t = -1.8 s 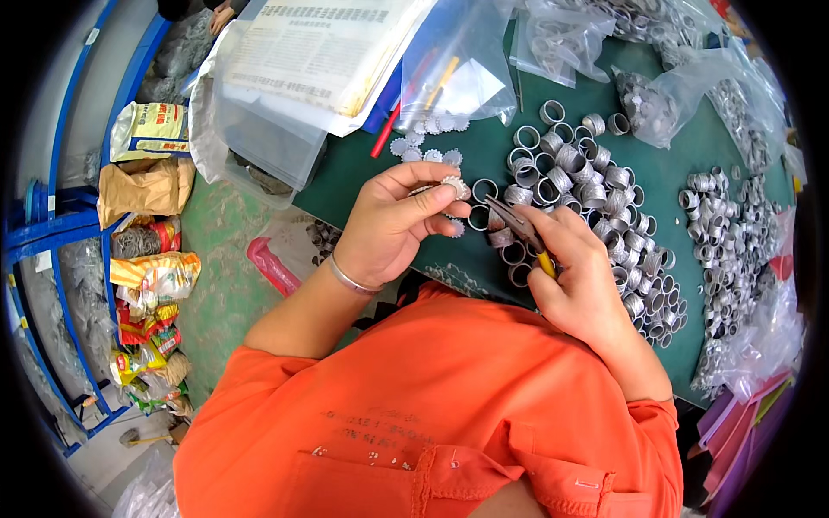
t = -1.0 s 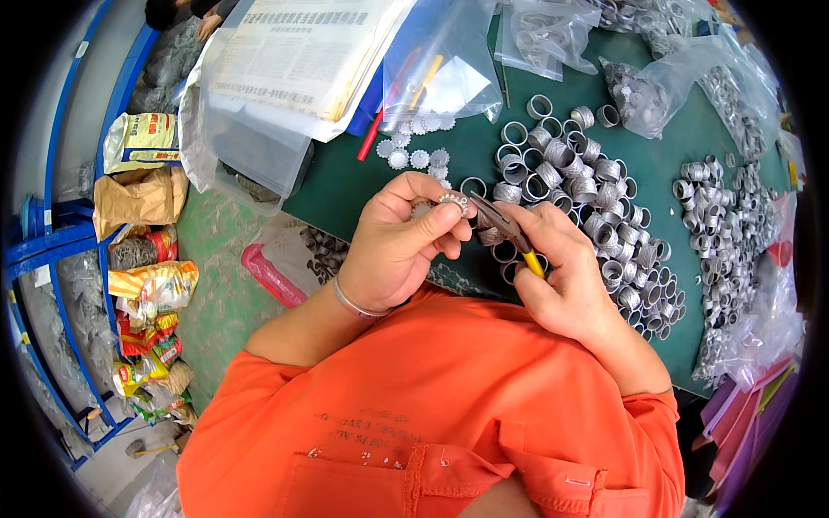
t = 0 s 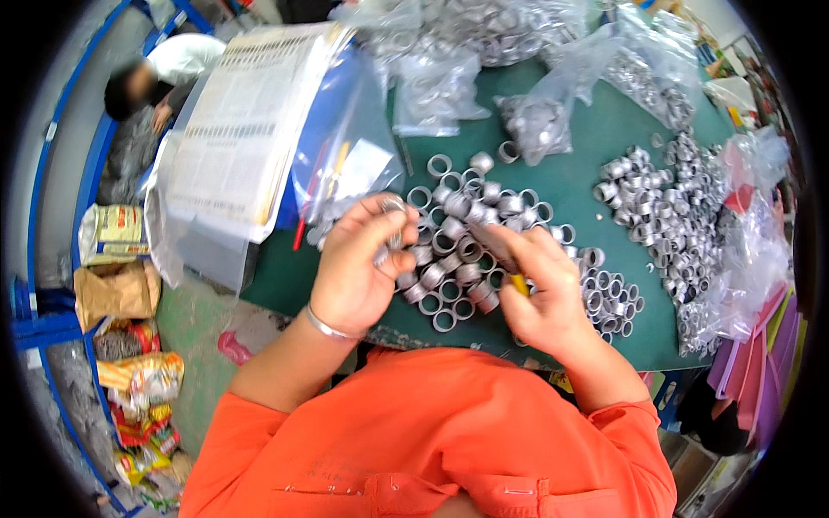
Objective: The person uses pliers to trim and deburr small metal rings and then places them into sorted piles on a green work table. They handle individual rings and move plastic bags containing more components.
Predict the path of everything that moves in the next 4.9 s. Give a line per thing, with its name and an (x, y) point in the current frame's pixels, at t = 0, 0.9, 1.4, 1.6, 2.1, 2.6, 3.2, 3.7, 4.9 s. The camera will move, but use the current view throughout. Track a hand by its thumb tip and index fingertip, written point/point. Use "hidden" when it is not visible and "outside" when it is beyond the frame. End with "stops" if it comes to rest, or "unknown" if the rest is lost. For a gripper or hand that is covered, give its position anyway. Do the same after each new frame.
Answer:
yellow-handled pliers: (505, 262) (611, 263) (582, 266) (529, 267) (445, 275) (428, 288) (420, 293) (421, 308) (421, 292)
small toothed metal disc: hidden (351, 274) (351, 274) (350, 275) (348, 276) (351, 275) (368, 284) (368, 295) (370, 286)
left hand: (391, 212)/(397, 207) (527, 94)/(521, 93) (396, 208)/(393, 202) (350, 269)/(344, 251) (350, 278)/(343, 266) (359, 281)/(361, 266) (375, 293)/(378, 286) (375, 302)/(379, 302) (374, 294)/(379, 282)
right hand: (514, 279)/(499, 226) (601, 284)/(602, 242) (570, 288)/(564, 240) (520, 286)/(506, 245) (457, 297)/(427, 261) (448, 309)/(414, 269) (443, 314)/(405, 271) (447, 337)/(397, 318) (456, 305)/(411, 266)

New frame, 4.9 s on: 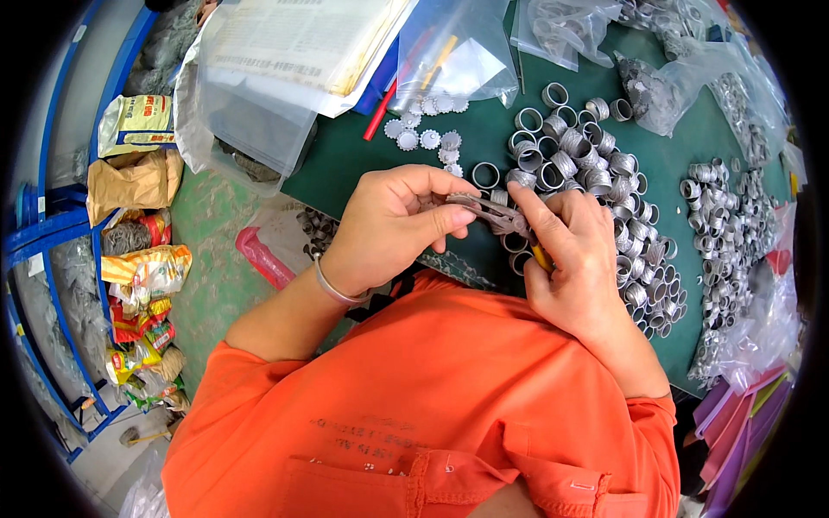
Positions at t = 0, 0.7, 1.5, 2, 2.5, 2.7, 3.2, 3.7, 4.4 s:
yellow-handled pliers: (516, 224) (523, 223) (526, 227) (520, 246) (516, 250) (523, 238) (519, 249) (567, 224) (532, 217)
small toothed metal disc: (460, 202) (464, 208) (470, 211) (470, 222) (472, 222) (469, 215) (474, 224) hidden hidden
left hand: (464, 212)/(471, 199) (471, 218)/(475, 211) (478, 222)/(476, 215) (475, 234)/(473, 229) (478, 233)/(477, 230) (479, 226)/(472, 226) (476, 233)/(472, 232) (444, 141)/(449, 125) (488, 203)/(493, 212)
right hand: (545, 250)/(517, 192) (542, 239)/(524, 183) (545, 250)/(524, 189) (533, 273)/(499, 222) (528, 287)/(485, 242) (535, 268)/(515, 208) (533, 283)/(492, 242) (554, 271)/(531, 222) (547, 247)/(532, 186)

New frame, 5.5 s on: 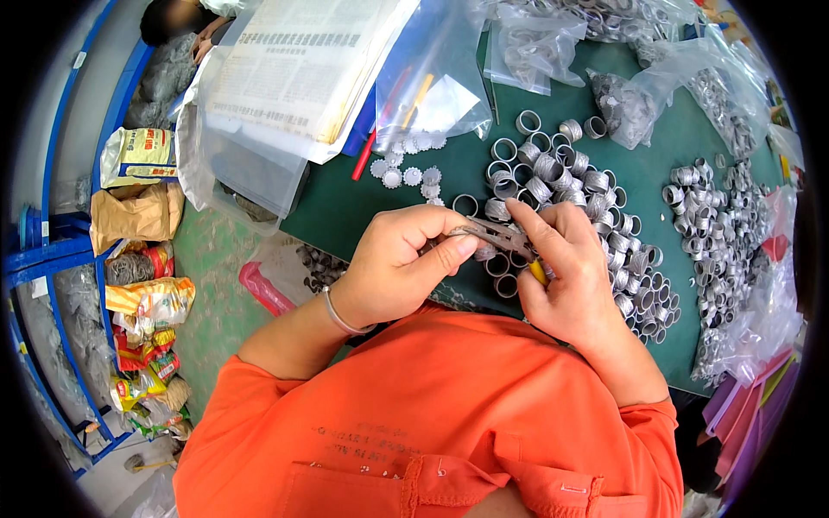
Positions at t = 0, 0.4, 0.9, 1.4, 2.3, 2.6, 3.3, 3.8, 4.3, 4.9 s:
yellow-handled pliers: (518, 245) (510, 258) (536, 252) (532, 244) (513, 241) (513, 245) (502, 265) (538, 240) (533, 226) (494, 225)
small toothed metal disc: (460, 232) (455, 237) (417, 200) hidden hidden hidden hidden hidden hidden hidden
small toothed metal disc: (412, 176) (412, 176) (412, 176) (414, 175) (456, 211) (456, 222) (458, 235) hidden hidden hidden
small toothed metal disc: (431, 176) (431, 176) (431, 176) (431, 176) (431, 176) (431, 176) (431, 176) (431, 176) (433, 180) (432, 196)
left hand: (470, 242)/(475, 247) (466, 244)/(466, 250) (424, 207)/(434, 213) (413, 176)/(412, 164) (459, 221)/(461, 204) (463, 228)/(467, 215) (464, 242)/(472, 258) (427, 180)/(413, 179) (429, 172)/(429, 180) (437, 201)/(438, 190)
right hand: (536, 266)/(516, 208) (524, 279)/(498, 228) (528, 284)/(497, 234) (526, 282)/(503, 249) (528, 271)/(509, 216) (527, 272)/(509, 218) (513, 301)/(473, 262) (526, 290)/(504, 251) (539, 265)/(521, 220) (514, 258)/(484, 206)

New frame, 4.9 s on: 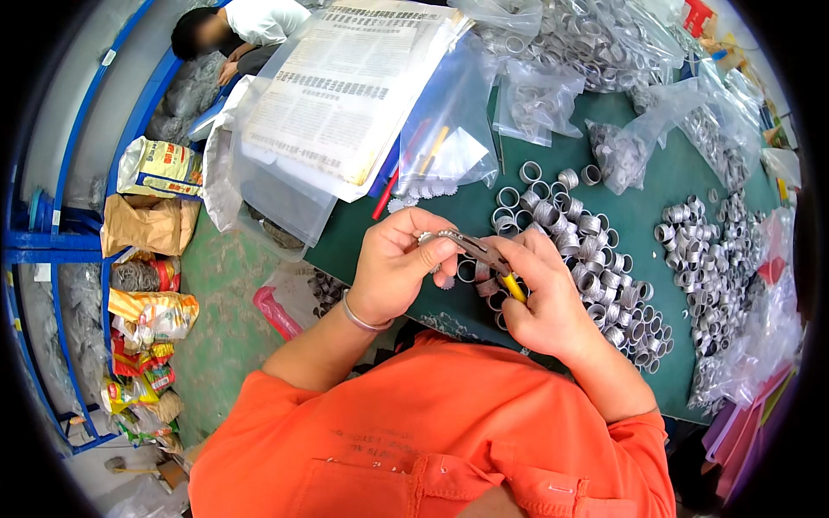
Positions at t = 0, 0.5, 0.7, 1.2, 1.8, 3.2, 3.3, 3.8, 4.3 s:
yellow-handled pliers: (496, 263) (492, 251) (490, 248) (542, 238) (509, 259) (481, 232) (505, 232) (528, 252) (513, 257)
small toothed metal disc: (412, 201) (412, 201) (412, 201) (412, 201) hidden hidden hidden hidden (405, 229)
left hand: (448, 240)/(449, 231) (444, 236)/(440, 234) (443, 236)/(440, 227) (393, 224)/(391, 226) (429, 226)/(430, 219) (411, 220)/(411, 221) (377, 209)/(380, 225) (420, 222)/(401, 202) (403, 228)/(403, 217)
right hand: (513, 292)/(488, 246) (510, 266)/(495, 218) (508, 261)/(492, 215) (551, 272)/(536, 222) (519, 285)/(504, 244) (501, 249)/(484, 209) (516, 254)/(500, 213) (535, 274)/(521, 235) (521, 281)/(505, 243)

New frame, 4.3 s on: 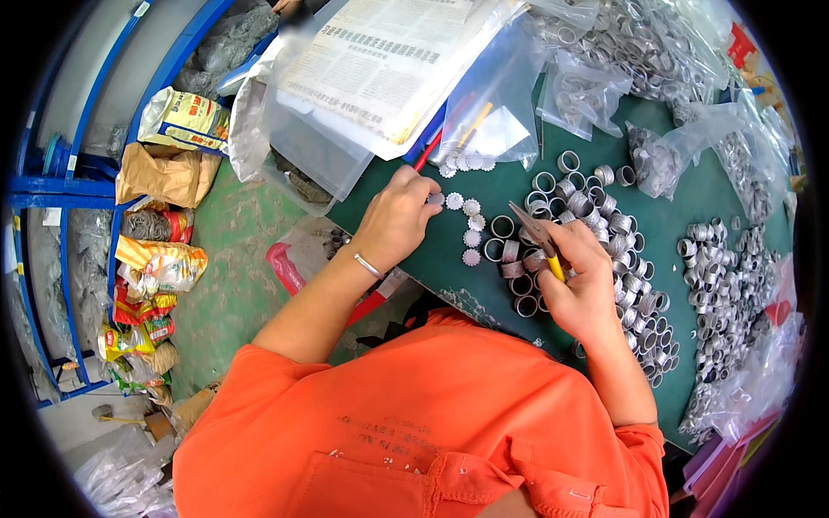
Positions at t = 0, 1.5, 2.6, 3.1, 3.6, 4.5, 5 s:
yellow-handled pliers: (544, 242) (534, 246) (521, 274) (587, 287) (644, 283) (663, 299) (571, 260)
small toothed metal disc: (435, 199) (478, 220) (487, 233) (541, 247) hidden hidden hidden
left hand: (434, 199)/(435, 187) (487, 230)/(488, 229) (492, 241)/(492, 250) (545, 248)/(544, 265) (660, 175)/(657, 182) (656, 167)/(651, 162) (459, 213)/(461, 194)
right hand: (548, 268)/(538, 226) (547, 270)/(534, 219) (521, 313)/(509, 290) (574, 330)/(557, 292) (610, 312)/(619, 277) (641, 310)/(645, 278) (546, 294)/(539, 258)

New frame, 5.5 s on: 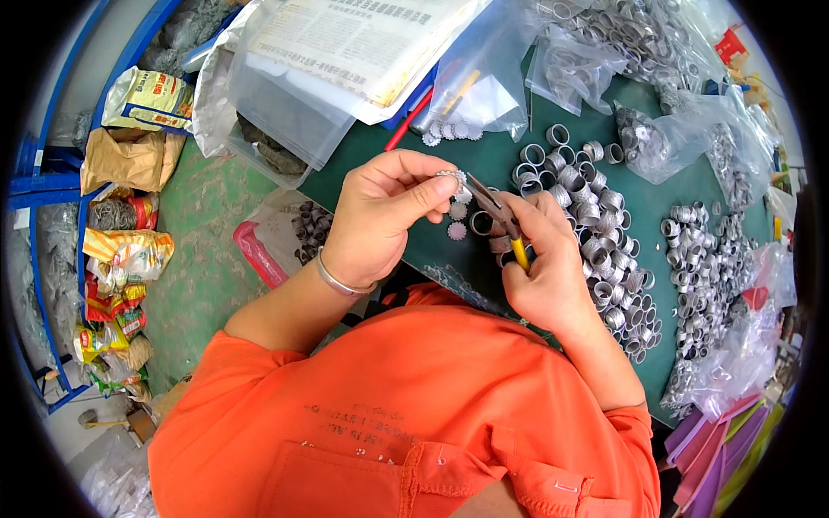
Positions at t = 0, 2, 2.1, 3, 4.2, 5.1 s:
yellow-handled pliers: (506, 221) (521, 222) (521, 220) (519, 224) (522, 231) (533, 237)
small toothed metal disc: (449, 179) hidden hidden (469, 194) (475, 201) (474, 207)
left hand: (441, 180)/(447, 169) (452, 153)/(465, 156) (455, 155)/(467, 152) (477, 202)/(481, 171) (482, 210)/(483, 220) (469, 205)/(475, 217)
right hand: (520, 258)/(499, 202) (521, 246)/(514, 206) (522, 243)/(515, 202) (537, 248)/(527, 200) (534, 249)/(521, 201) (537, 281)/(508, 239)

